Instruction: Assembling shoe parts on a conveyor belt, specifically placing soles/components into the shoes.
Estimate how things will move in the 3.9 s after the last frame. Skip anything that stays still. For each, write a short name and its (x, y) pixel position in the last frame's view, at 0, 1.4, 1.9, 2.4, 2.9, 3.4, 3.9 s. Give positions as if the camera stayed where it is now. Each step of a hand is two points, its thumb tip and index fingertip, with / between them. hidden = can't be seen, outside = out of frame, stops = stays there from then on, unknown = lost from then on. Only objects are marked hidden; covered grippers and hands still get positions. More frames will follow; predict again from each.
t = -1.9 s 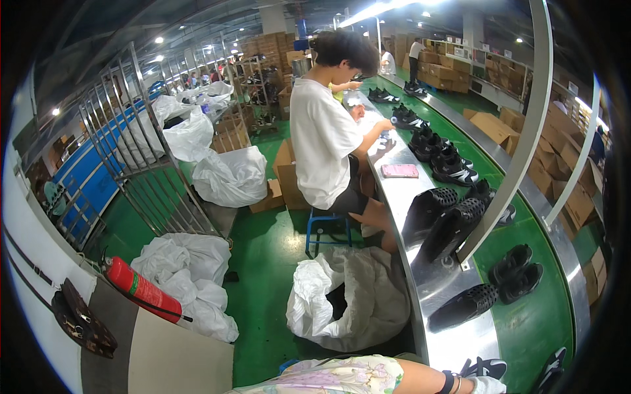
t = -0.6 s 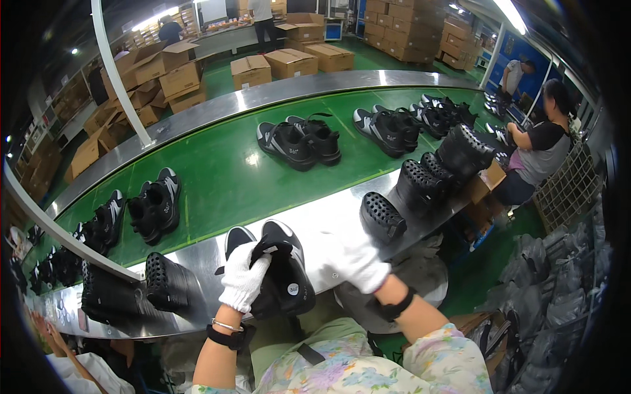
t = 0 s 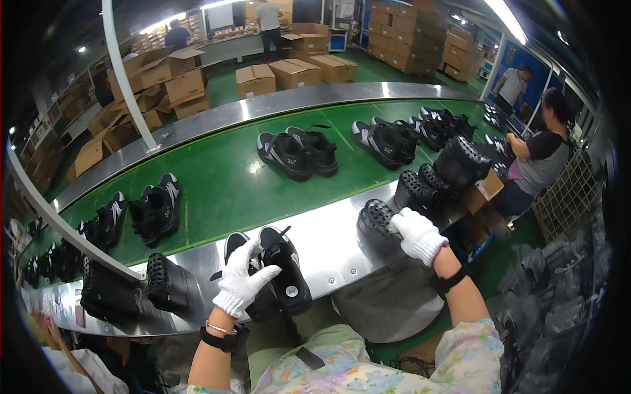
left hand: (272, 270)/(254, 242) (298, 226)/(294, 224) (295, 236)/(297, 230) (298, 235)/(298, 229) (296, 239)/(298, 230) (295, 240)/(298, 230) (297, 241)/(293, 241)
right hand: (406, 235)/(397, 228) (326, 256)/(322, 242) (297, 264)/(295, 238) (295, 262)/(299, 233) (297, 260)/(300, 234) (288, 262)/(288, 234) (301, 250)/(302, 226)

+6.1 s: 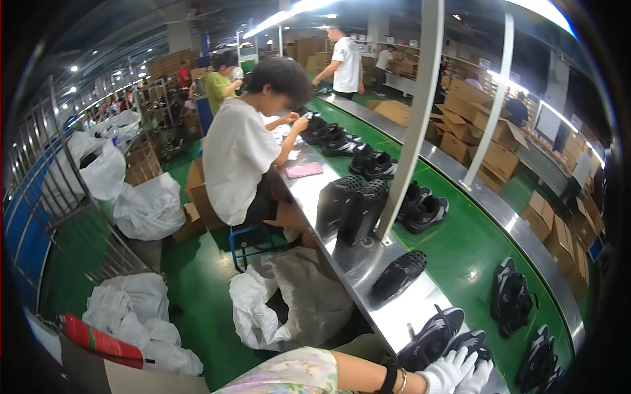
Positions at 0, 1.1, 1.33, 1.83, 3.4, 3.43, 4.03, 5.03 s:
black sneaker with grey toe (right shoe): (463, 351) (471, 358) (463, 351) (480, 353) (480, 353) (480, 353) (457, 355) (448, 351)
black perforated shoe insert: hidden hidden (503, 359) (454, 385) (435, 390) (437, 389) (467, 375) hidden
left hand: (461, 377)/(472, 356) (435, 336)/(432, 309) (443, 379)/(448, 344) (448, 380)/(451, 365) (448, 373)/(449, 355) (452, 373)/(451, 356) (465, 345)/(464, 341) (441, 345)/(450, 342)
right hand: (467, 361)/(474, 354) (483, 358)/(498, 348) (512, 380)/(516, 368) outside/(449, 393) outside outside/(448, 393) (462, 378)/(476, 371) (451, 364)/(445, 365)

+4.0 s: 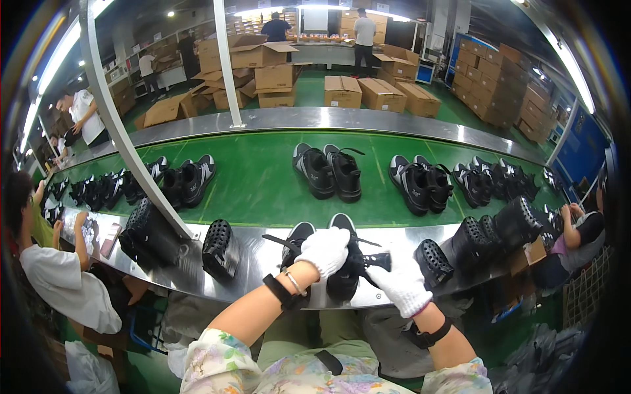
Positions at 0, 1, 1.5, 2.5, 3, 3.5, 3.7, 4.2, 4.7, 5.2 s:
black sneaker with grey toe (right shoe): (344, 258) (331, 264) (329, 267) (324, 255) stops
black perforated shoe insert: (217, 244) (217, 244) (217, 244) (217, 244) (226, 246) (208, 282) (236, 291) (362, 289) hidden hidden
left hand: (343, 245)/(339, 242) (321, 265)/(325, 256) (312, 269)/(319, 257) (227, 265)/(187, 242) (230, 273)/(213, 251) (203, 276)/(213, 250) (240, 284)/(236, 273) (299, 279)/(297, 265) (319, 250)/(312, 246) (320, 241)/(316, 242)
right hand: (370, 271)/(378, 253) (347, 269)/(346, 272) (344, 272)/(340, 273) (287, 263)/(284, 243) (236, 269)/(237, 248) (252, 318)/(240, 287) (248, 322)/(250, 281) (377, 300)/(380, 285) (352, 271)/(350, 261) (308, 270)/(314, 233)

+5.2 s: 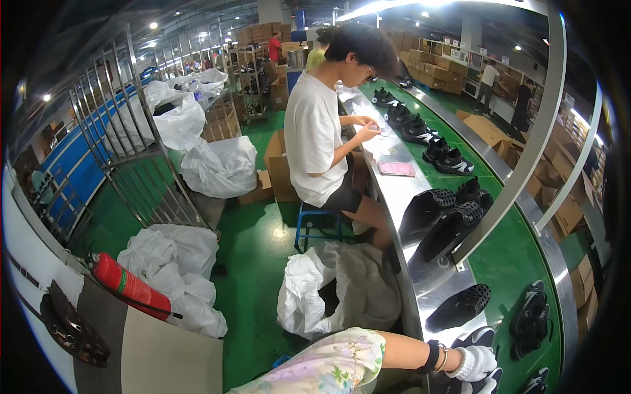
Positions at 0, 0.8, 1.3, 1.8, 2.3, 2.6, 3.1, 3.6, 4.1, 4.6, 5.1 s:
black sneaker with grey toe (left shoe): (467, 357) (467, 359) (477, 353) (468, 360) (457, 364) (464, 367) (458, 367) (458, 366) (464, 368) (503, 364) (535, 342)
black sneaker with grey toe (right shoe): (488, 383) (488, 383) (488, 383) (488, 383) (488, 383) (488, 383) (488, 383) (488, 383) outside (508, 384) (544, 355)
left hand: (481, 371)/(479, 368) (476, 376)/(475, 373) (476, 386)/(475, 385) (466, 390)/(470, 383) (461, 386)/(471, 376) (439, 369)/(454, 347) (433, 367)/(448, 360) (436, 370)/(449, 354) (452, 365)/(465, 351) (463, 372)/(473, 358) (435, 370)/(445, 362)
right hand: (467, 381)/(495, 368) (456, 389)/(491, 367) (464, 382)/(485, 371) (463, 385)/(490, 370) (474, 377)/(478, 370) (471, 379)/(472, 371) (468, 375)/(467, 368) (454, 385)/(470, 375) outside (489, 381)/(494, 382) (529, 352)/(540, 348)

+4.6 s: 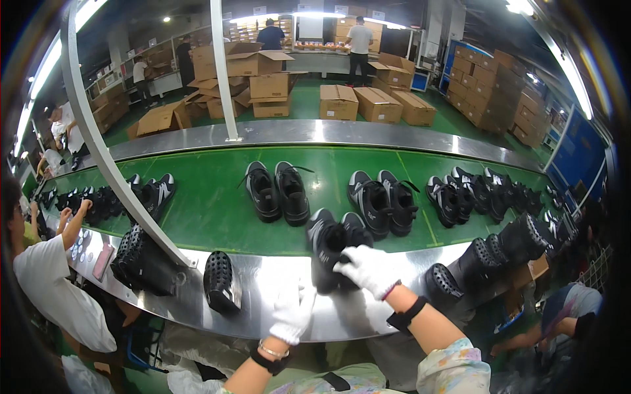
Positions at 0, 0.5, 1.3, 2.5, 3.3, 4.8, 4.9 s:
black sneaker with grey toe (left shoe): (325, 249) (331, 191) (327, 193) stops
black sneaker with grey toe (right shoe): (356, 246) (355, 184) (351, 194) stops
black sneaker with grey toe (left shoe): (261, 191) (261, 191) (281, 257) (336, 283) stops
black sneaker with grey toe (right shoe): (292, 193) (292, 193) (318, 246) (369, 294) (357, 294) (376, 292) (376, 292)
black perforated shoe insert: hidden hidden hidden (538, 233) (538, 235) (441, 275) (439, 276)
left hand: (312, 293)/(302, 278) (296, 322)/(289, 311) (286, 313)/(269, 295) (362, 279)/(358, 271) (347, 287)/(346, 276) (425, 307)/(429, 278) (425, 302)/(425, 281)
right hand: (338, 267)/(346, 258) (341, 201)/(345, 186) (317, 283)/(318, 270) (381, 280)/(374, 268) (541, 261)/(548, 252) (455, 311)/(460, 306) (444, 318)/(448, 307)

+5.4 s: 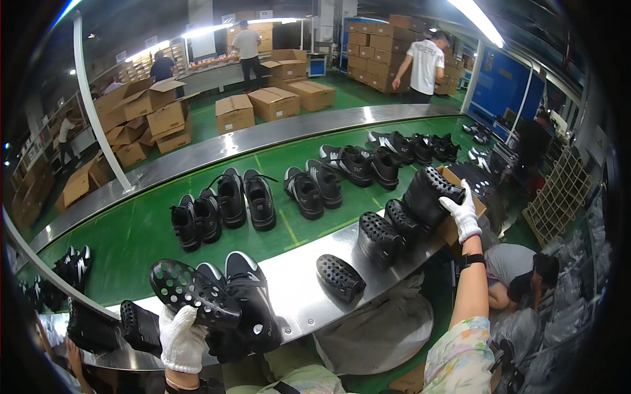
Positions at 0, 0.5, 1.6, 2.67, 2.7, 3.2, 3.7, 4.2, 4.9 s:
black sneaker with grey toe (right shoe): (251, 301) (251, 301) (251, 301) (253, 302) (252, 302) (249, 305) (250, 314) (252, 323) (236, 308)
black perforated shoe insert: (193, 294) (178, 296) (208, 327) (260, 319) (260, 317) hidden hidden hidden hidden
black perforated shoe insert: (443, 185) (443, 182) (306, 282) stops
left hand: (188, 305)/(184, 290) (174, 309)/(166, 291) (209, 336)/(206, 317) (249, 294)/(244, 291) (248, 294)/(243, 291) (250, 309)/(245, 304) (243, 323)/(242, 315) (231, 332)/(234, 322) (228, 326)/(225, 318)
right hand: (440, 199)/(460, 180) (440, 195)/(459, 185) (267, 368)/(278, 323) (256, 319)/(271, 292) (254, 317)/(269, 290) (256, 318)/(271, 294) (284, 311)/(281, 300) (278, 317)/(276, 314) (271, 298)/(257, 280)

